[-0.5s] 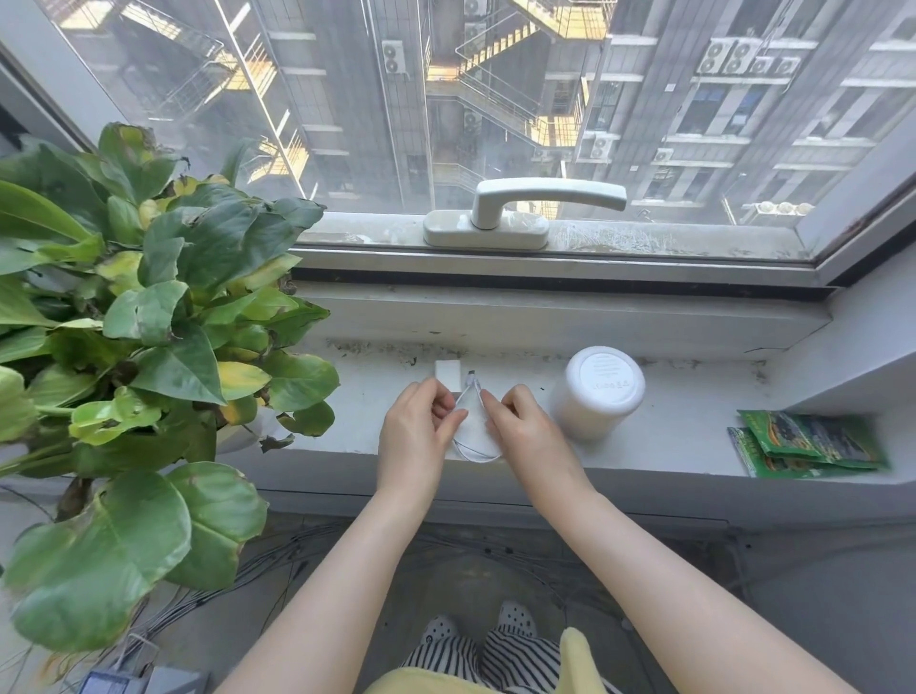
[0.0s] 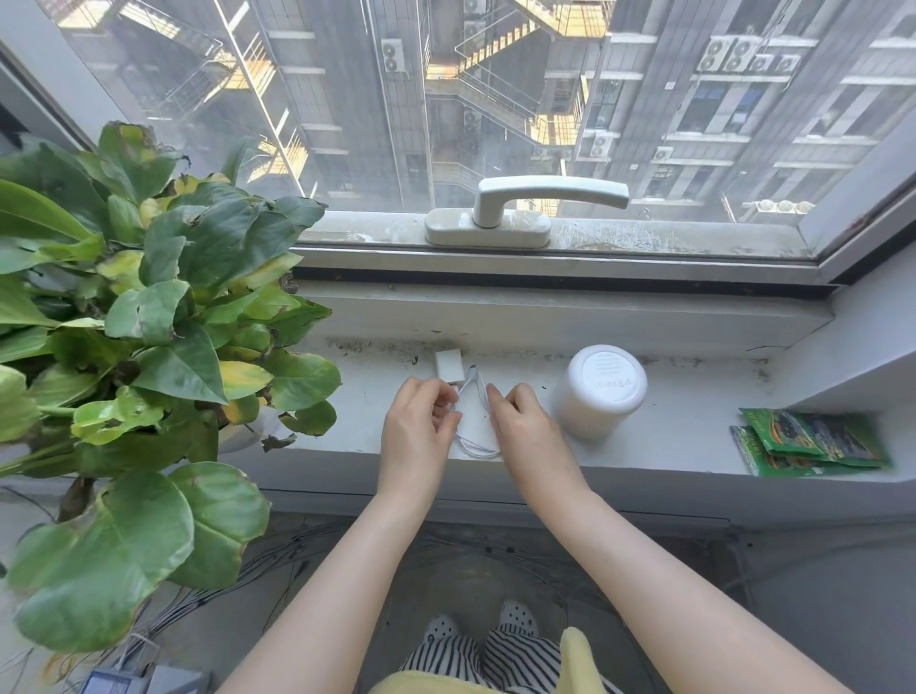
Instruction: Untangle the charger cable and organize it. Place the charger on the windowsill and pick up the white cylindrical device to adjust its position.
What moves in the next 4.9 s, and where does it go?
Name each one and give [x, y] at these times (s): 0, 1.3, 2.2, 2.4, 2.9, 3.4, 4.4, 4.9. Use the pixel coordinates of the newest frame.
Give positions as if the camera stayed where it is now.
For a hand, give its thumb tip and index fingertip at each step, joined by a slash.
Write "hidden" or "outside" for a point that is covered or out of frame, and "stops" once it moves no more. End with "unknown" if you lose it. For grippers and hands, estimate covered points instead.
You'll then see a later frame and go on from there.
white cylindrical device: [600, 391] [600, 391] [600, 391] [600, 391] [599, 391] [597, 397] [595, 402] [596, 415]
left hand: [453, 414]/[454, 401] [482, 412]/[479, 396] [593, 427]/[573, 348] [599, 427]/[578, 351] [587, 420]/[575, 361] [592, 411]/[575, 367] [542, 380]/[551, 387] [579, 437]/[586, 364]
right hand: [498, 437]/[491, 395] [512, 443]/[502, 390] [636, 430]/[672, 368] [614, 433]/[641, 360] [599, 428]/[621, 364] [609, 417]/[616, 365] [627, 382]/[594, 397] [621, 373]/[586, 403]

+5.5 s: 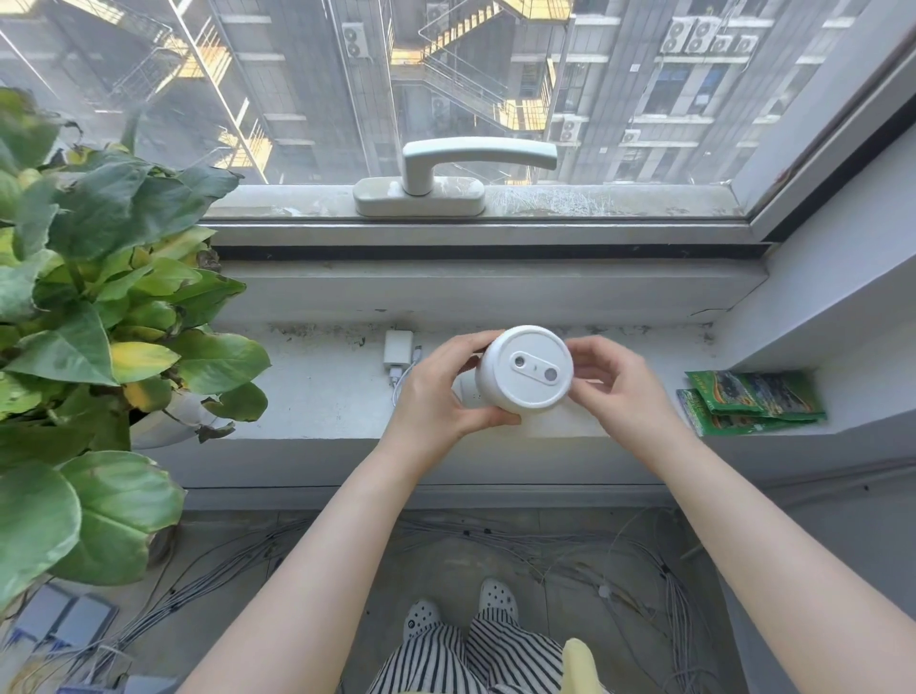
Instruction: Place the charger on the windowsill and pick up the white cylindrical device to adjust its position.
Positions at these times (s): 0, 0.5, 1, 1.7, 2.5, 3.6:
left hand: [521, 420]/[507, 339] [526, 407]/[506, 340] [503, 387]/[492, 336] stops
right hand: [563, 380]/[549, 358] [520, 409]/[531, 336] [519, 400]/[542, 331] [505, 400]/[534, 337] [502, 400]/[539, 350] [500, 401]/[532, 343]

